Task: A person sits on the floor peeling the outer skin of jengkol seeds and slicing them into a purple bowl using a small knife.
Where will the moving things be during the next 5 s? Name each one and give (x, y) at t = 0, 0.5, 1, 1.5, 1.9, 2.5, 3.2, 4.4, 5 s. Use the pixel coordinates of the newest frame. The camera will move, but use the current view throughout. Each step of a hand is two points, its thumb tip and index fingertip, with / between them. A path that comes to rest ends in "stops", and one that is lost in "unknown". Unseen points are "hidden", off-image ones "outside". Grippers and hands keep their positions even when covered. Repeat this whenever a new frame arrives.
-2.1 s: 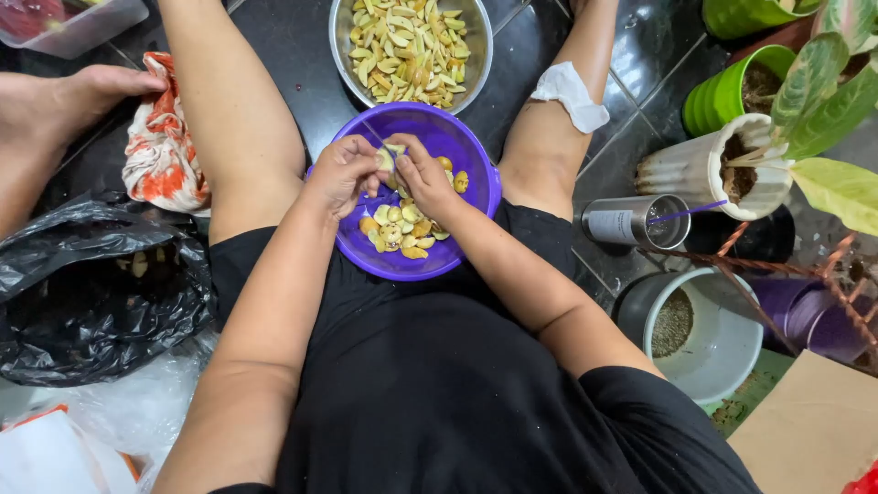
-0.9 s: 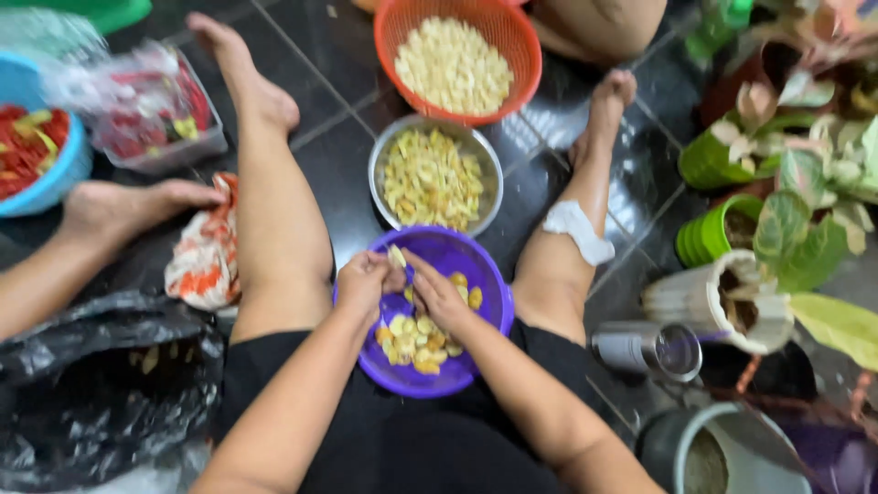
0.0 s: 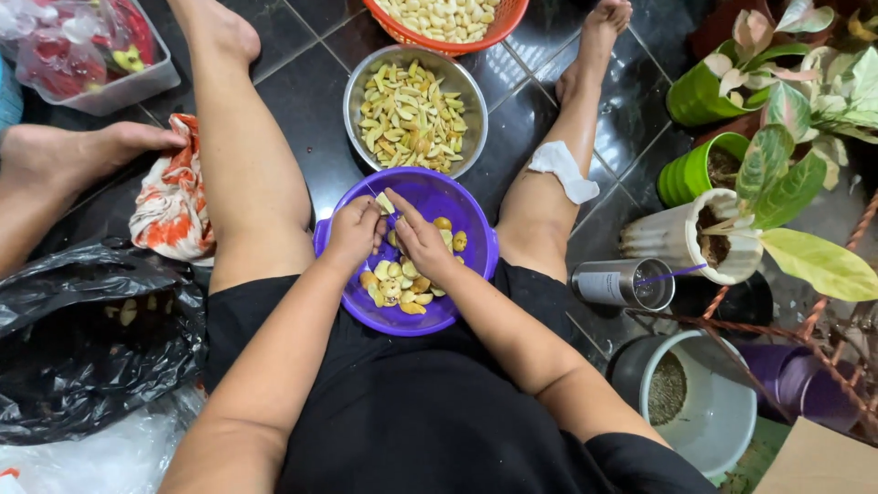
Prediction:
small knife with teal handle: (383, 207) (388, 202) (389, 201) (452, 118) (461, 172) (431, 207) (408, 207) stops
left hand: (375, 204)/(384, 218) (385, 207)/(388, 215) (389, 212)/(387, 224) (407, 123)/(415, 126) (411, 232)/(413, 233) (409, 220)/(405, 209) (403, 208)/(397, 206) (410, 210)/(411, 222) (413, 218)/(413, 226)
right hand: (399, 224)/(386, 192) (404, 217)/(390, 194) (409, 215)/(392, 199) (462, 108)/(459, 81) (472, 170)/(451, 159) (442, 210)/(428, 191) (428, 220)/(415, 192) (421, 218)/(414, 190) (419, 216)/(409, 198)

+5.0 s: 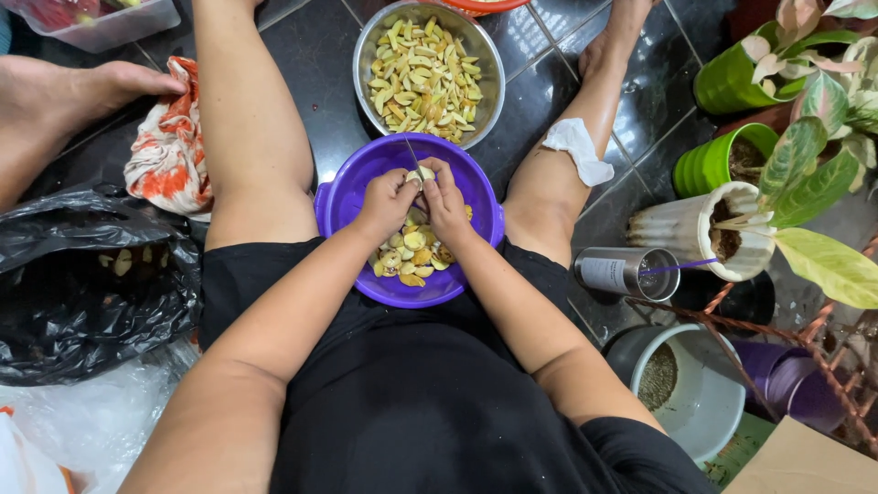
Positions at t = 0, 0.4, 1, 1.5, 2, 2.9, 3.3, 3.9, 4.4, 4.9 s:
small knife with teal handle: (418, 169) (451, 170) (401, 172) (400, 174) (403, 171) (464, 154) (473, 60) (452, 164) (425, 167) (435, 167)
left hand: (421, 184)/(419, 193) (400, 170)/(403, 176) (396, 165)/(402, 188) (397, 167)/(405, 183) (398, 175)/(408, 186) (402, 180)/(398, 192) (446, 94)/(443, 98) (410, 225)/(409, 220) (404, 159)/(404, 154) (411, 173)/(415, 172)
right hand: (427, 181)/(418, 162) (460, 160)/(438, 161) (420, 187)/(406, 158) (421, 188)/(405, 163) (421, 186)/(406, 165) (483, 138)/(455, 166) (489, 49)/(474, 23) (463, 162)/(443, 156) (440, 179)/(428, 153) (424, 185)/(435, 140)

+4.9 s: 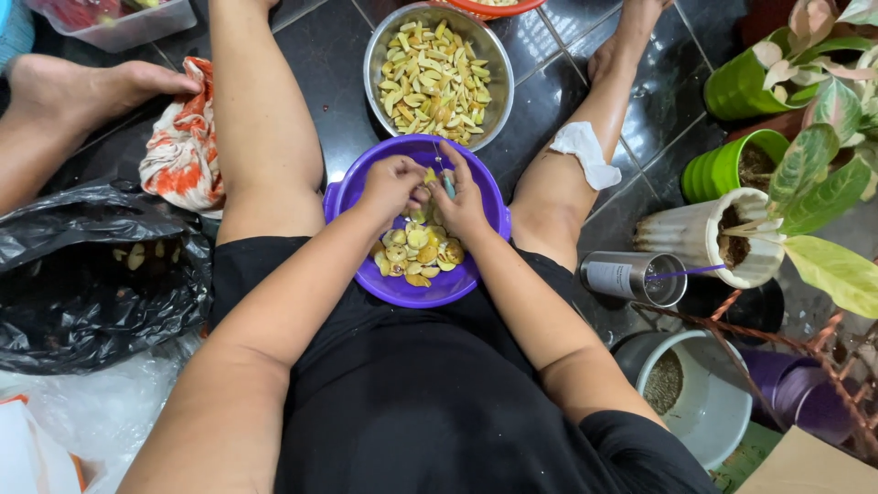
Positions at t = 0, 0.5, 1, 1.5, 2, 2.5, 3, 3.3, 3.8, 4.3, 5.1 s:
small knife with teal handle: (443, 169) (434, 159) (445, 156) (453, 151) (431, 166) (408, 161) (406, 170) stops
yellow-brown jengkol seed: (428, 176) (418, 171) (418, 165) (443, 170) (415, 184) (403, 169) (396, 165) (397, 166) (399, 167) (400, 170) (407, 178)
left hand: (419, 174)/(423, 173) (416, 173)/(417, 168) (406, 162)/(411, 156) (206, 122)/(135, 92) (403, 186)/(407, 175) (398, 183)/(393, 166) (398, 174)/(388, 163) (397, 170)/(388, 164) (398, 171)/(389, 169) (398, 174)/(390, 171) (399, 175)/(401, 177)
right hand: (432, 186)/(444, 142) (427, 180)/(436, 133) (427, 179)/(456, 132) (438, 173)/(455, 134) (420, 190)/(432, 144) (423, 187)/(413, 156) (427, 188)/(412, 158) (424, 190)/(408, 159) stops

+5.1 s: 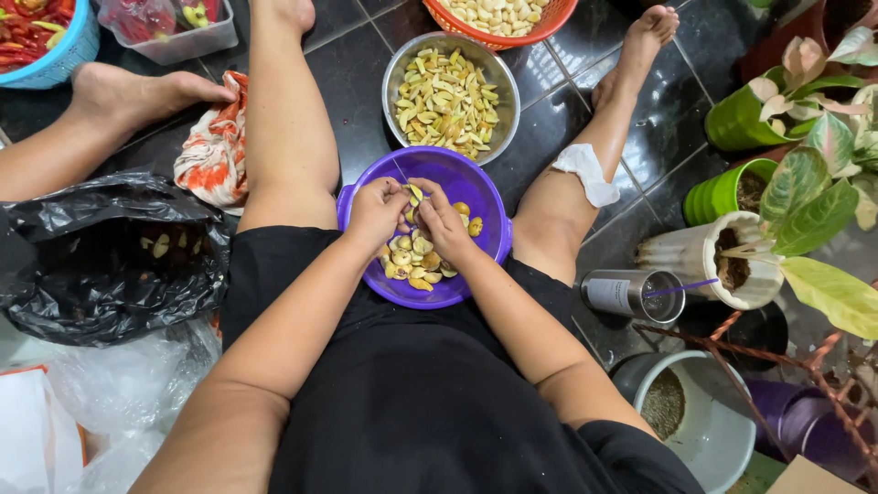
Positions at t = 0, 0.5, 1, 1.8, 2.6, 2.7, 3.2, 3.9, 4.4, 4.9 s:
small knife with teal handle: (407, 185) (405, 188) (408, 189) (485, 76) (532, 159) (534, 160) (529, 164) (440, 193) (441, 189) (427, 195)
left hand: (406, 191)/(407, 193) (403, 192)/(403, 198) (409, 202)/(406, 202) (410, 219)/(415, 213) (455, 202)/(450, 196) (471, 148)/(463, 134) (415, 224)/(417, 225) (421, 188)/(420, 187) (422, 193)/(421, 195) (416, 197)/(418, 207)
right hand: (426, 202)/(412, 180) (424, 201)/(409, 184) (428, 198)/(410, 190) (479, 92)/(486, 64) (525, 176)/(525, 158) (526, 176)/(541, 155) (516, 183)/(534, 161) (458, 211)/(443, 189) (453, 208)/(439, 181) (444, 217)/(436, 186)

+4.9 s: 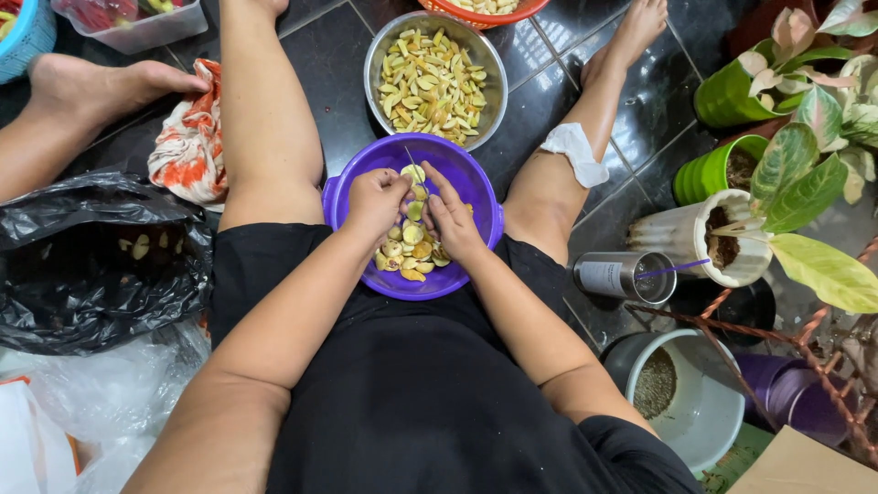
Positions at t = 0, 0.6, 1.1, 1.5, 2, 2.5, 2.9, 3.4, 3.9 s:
small knife with teal handle: (417, 173) (419, 178) (420, 175) (448, 138) (406, 153) (404, 155) (404, 157) (409, 155) (451, 76)
yellow-green jengkol seed: (413, 174) (415, 180) (420, 187) (410, 175) (396, 153) (398, 157) (403, 161) (410, 171) (399, 156)
left hand: (405, 176)/(408, 186) (410, 186)/(410, 204) (417, 193)/(411, 208) (409, 182)/(409, 200) (390, 154)/(394, 168) (393, 160)/(398, 175) (396, 165)/(398, 180) (408, 174)/(404, 193) (392, 158)/(400, 168)
right hand: (435, 196)/(426, 164) (436, 196)/(424, 168) (435, 193)/(423, 175) (462, 136)/(450, 131) (421, 162)/(403, 134) (424, 174)/(404, 142) (423, 175)/(405, 148) (429, 170)/(412, 156) (463, 85)/(468, 55)

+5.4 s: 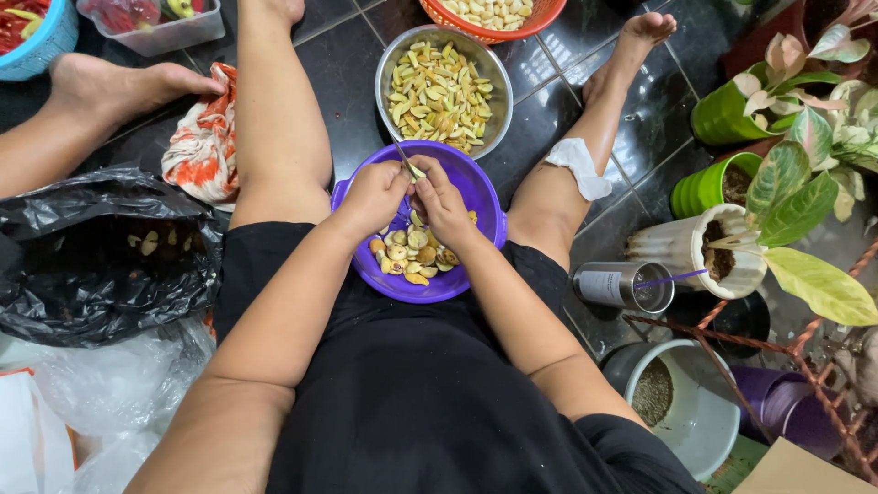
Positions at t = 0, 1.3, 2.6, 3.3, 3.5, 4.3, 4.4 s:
small knife with teal handle: (407, 162) (456, 200) (444, 206) (448, 213) (448, 215) (442, 214) (441, 211)
large yellow-green jengkol seed: hidden (426, 216) (443, 198) (451, 215) (449, 217) (449, 222) (450, 224)
left hand: (408, 174)/(411, 195) (426, 226)/(417, 216) (430, 200)/(435, 215) (440, 221)/(436, 235) (439, 221)/(435, 237) (441, 225)/(441, 242) (440, 228)/(440, 245)
right hand: (426, 176)/(408, 161) (466, 231)/(462, 188) (460, 229)/(459, 187) (461, 235)/(458, 196) (461, 235)/(459, 198) stops

